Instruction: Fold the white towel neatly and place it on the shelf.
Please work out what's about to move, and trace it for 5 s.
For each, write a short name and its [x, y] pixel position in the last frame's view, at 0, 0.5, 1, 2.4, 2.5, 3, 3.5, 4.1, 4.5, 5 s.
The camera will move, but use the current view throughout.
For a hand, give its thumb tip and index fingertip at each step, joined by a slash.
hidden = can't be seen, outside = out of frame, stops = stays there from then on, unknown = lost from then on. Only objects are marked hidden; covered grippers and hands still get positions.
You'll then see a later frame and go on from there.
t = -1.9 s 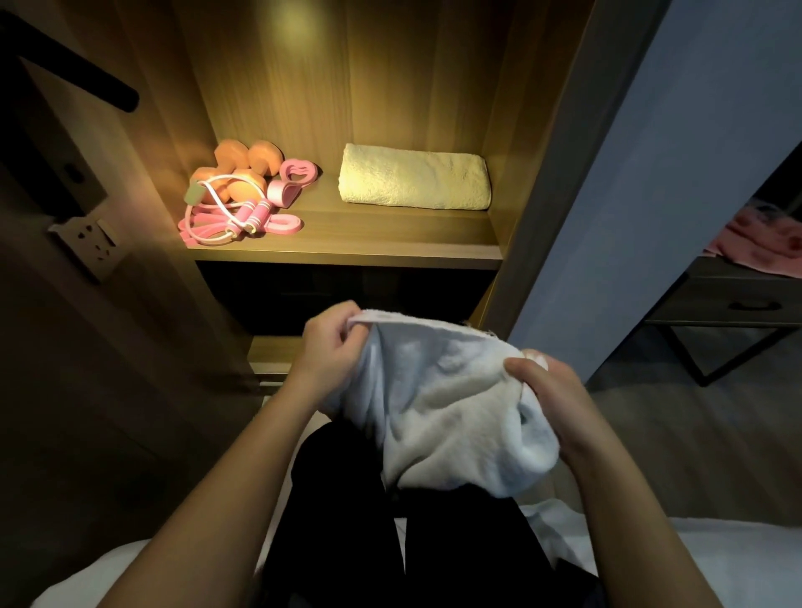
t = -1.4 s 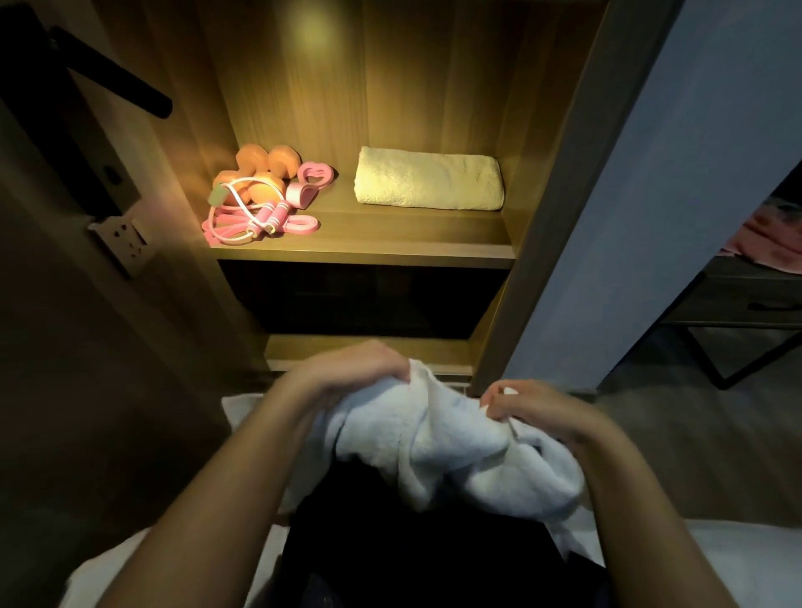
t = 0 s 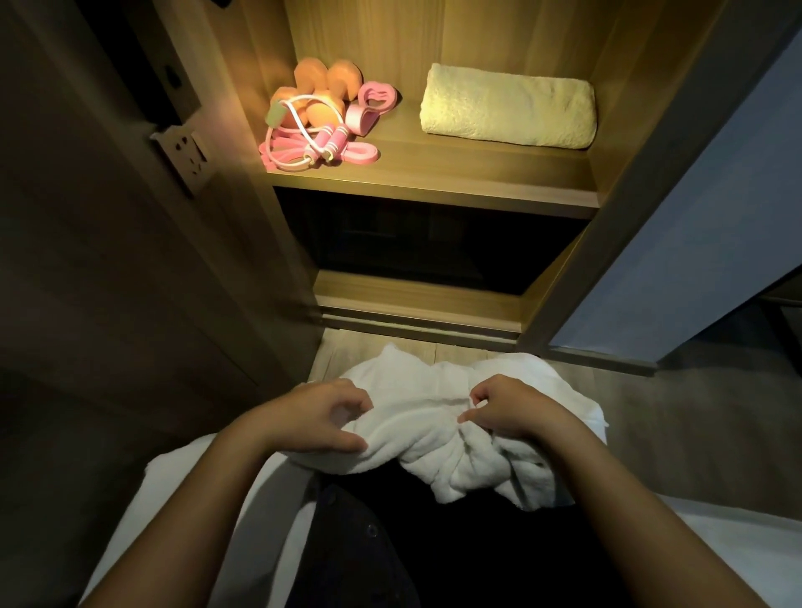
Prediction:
white towel: [445, 424] [444, 423] [444, 422] [452, 420] [450, 421] [450, 419] [479, 427] [463, 419] [456, 402] [449, 270]
left hand: [369, 443]/[370, 423] [335, 418]/[336, 405] [347, 429]/[341, 413] [353, 368]/[341, 378] [338, 362]/[327, 363] [368, 354]/[365, 353] [373, 367]/[373, 370] [384, 374]/[371, 378] [319, 315]/[313, 310] [188, 114]/[171, 112]
right hand: [455, 416]/[477, 419] [459, 416]/[483, 418] [458, 417]/[481, 420] [459, 416]/[481, 420] [459, 415]/[483, 418] [466, 390]/[482, 405] [559, 415]/[545, 414] [494, 390]/[500, 403] [564, 340]/[561, 353] [780, 150]/[785, 164]

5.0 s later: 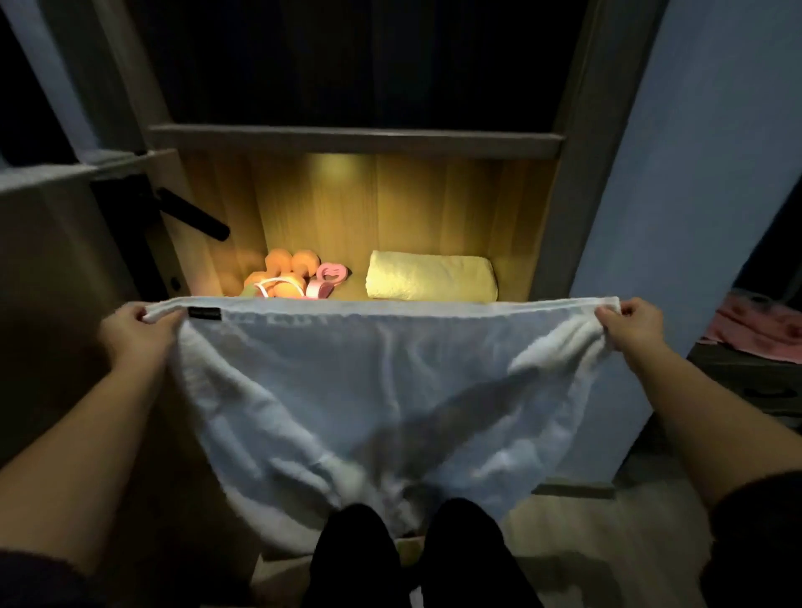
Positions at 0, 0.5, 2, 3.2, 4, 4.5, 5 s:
white towel: [391, 411] [394, 370] [410, 377] [430, 377] [425, 394] [423, 402] [401, 404]
left hand: [186, 309]/[171, 308] [178, 267]/[164, 274] [346, 395]/[351, 382] [407, 254]/[379, 231] [403, 282]/[399, 265] [406, 287]/[399, 280] [280, 262]/[273, 259]
right hand: [597, 308]/[604, 316] [613, 258]/[618, 265] [449, 194]/[449, 205] [433, 228]/[435, 238] [413, 278]/[414, 286] [408, 286]/[412, 300] [486, 327]/[483, 324]

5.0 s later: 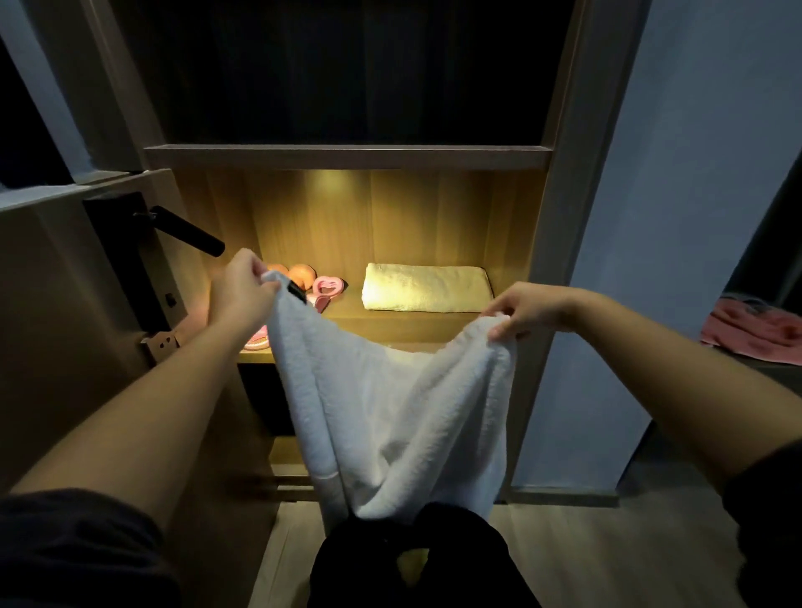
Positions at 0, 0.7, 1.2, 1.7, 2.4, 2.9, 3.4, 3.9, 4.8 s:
white towel: [399, 416] [372, 399] [391, 403] [403, 416] [382, 400] [361, 428] [360, 420] [338, 444] [380, 430]
left hand: [274, 276]/[267, 273] [141, 310]/[135, 306] [163, 289]/[171, 285] [424, 293]/[425, 285] [332, 261]/[338, 270] [293, 278]/[301, 285] [273, 289]/[281, 293] [341, 296]/[339, 318] [315, 283]/[294, 298]
right hand: [481, 336]/[479, 333] [604, 275]/[607, 285] [592, 248]/[591, 256] [421, 266]/[421, 268] [459, 453]/[454, 443] [516, 532]/[532, 536] [592, 561]/[589, 545] [476, 438]/[468, 437] [503, 288]/[500, 293]

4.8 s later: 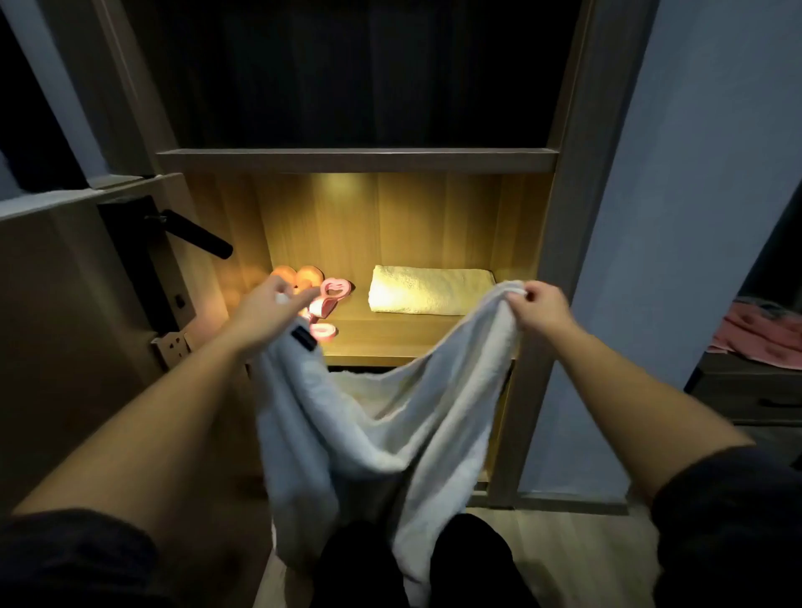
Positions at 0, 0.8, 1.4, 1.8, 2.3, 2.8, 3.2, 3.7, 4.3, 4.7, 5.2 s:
white towel: [382, 432] [419, 427] [422, 440] [405, 413] [398, 421] [396, 419] [403, 436] [406, 444] [407, 453] [400, 447] [406, 354]
left hand: [319, 286]/[299, 301] [233, 332]/[223, 334] [212, 353]/[215, 344] [178, 337]/[183, 334] [173, 329]/[174, 335] [227, 280]/[229, 285] [353, 314]/[363, 311] [391, 333]/[395, 337] [400, 361]/[400, 368] [400, 350]/[392, 366] [393, 276]/[386, 265]
right hand: [507, 291]/[504, 296] [647, 318]/[658, 323] [631, 323]/[629, 330] [628, 305]/[628, 315] [623, 317]/[632, 322] [562, 296]/[558, 295] [437, 305]/[437, 322] [413, 318]/[413, 331] [421, 358]/[410, 351] [413, 355]/[396, 349] [441, 200]/[433, 194]

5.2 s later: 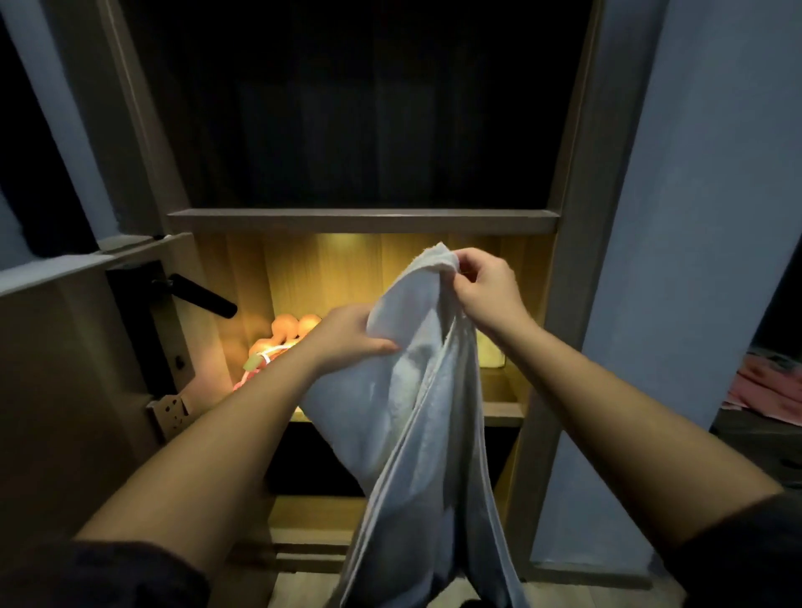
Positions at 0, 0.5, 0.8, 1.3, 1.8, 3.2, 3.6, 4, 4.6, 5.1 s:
white towel: [414, 426] [407, 289] [419, 333] outside outside outside outside outside outside outside
left hand: [400, 343]/[392, 330] [343, 171]/[336, 170] [351, 179]/[342, 181] [389, 477]/[386, 469] outside outside outside outside outside outside
right hand: [448, 269]/[440, 262] [492, 122]/[484, 123] [513, 160]/[504, 167] [537, 470]/[534, 466] [518, 589]/[518, 591] [525, 601]/[517, 594] [528, 607]/[520, 595] outside/[519, 595] [537, 606]/[530, 596] [537, 602]/[526, 601]

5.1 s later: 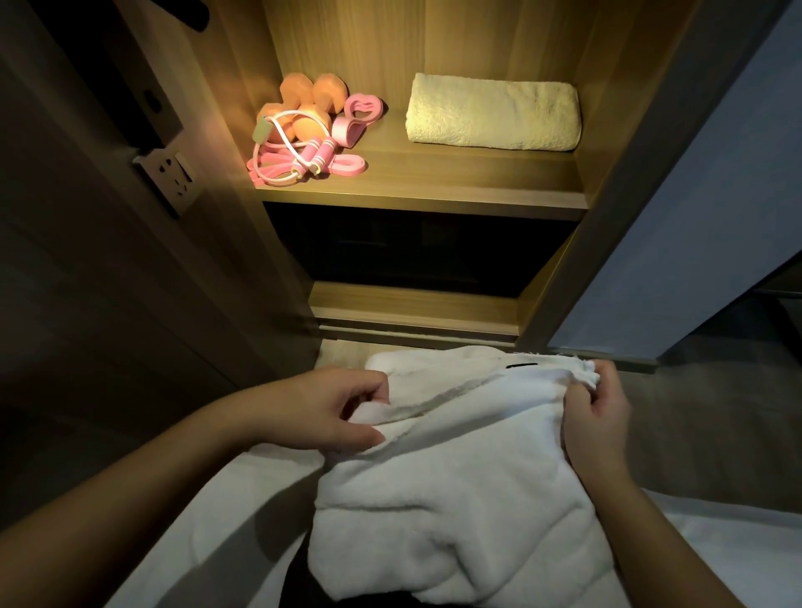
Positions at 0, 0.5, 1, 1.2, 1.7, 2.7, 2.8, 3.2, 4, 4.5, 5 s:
white towel: [461, 483] [472, 480] [468, 485] [469, 482] [468, 484] [462, 470] [461, 470] [463, 473] [459, 462] stops
left hand: [385, 433]/[381, 420] [398, 432]/[378, 429] [389, 425]/[387, 407] [418, 431]/[393, 400] [395, 413]/[388, 420] [354, 393]/[367, 391] [350, 393]/[366, 386] [362, 455]/[395, 431] [304, 380]/[308, 362] [316, 417]/[359, 403] [330, 431]/[337, 410]

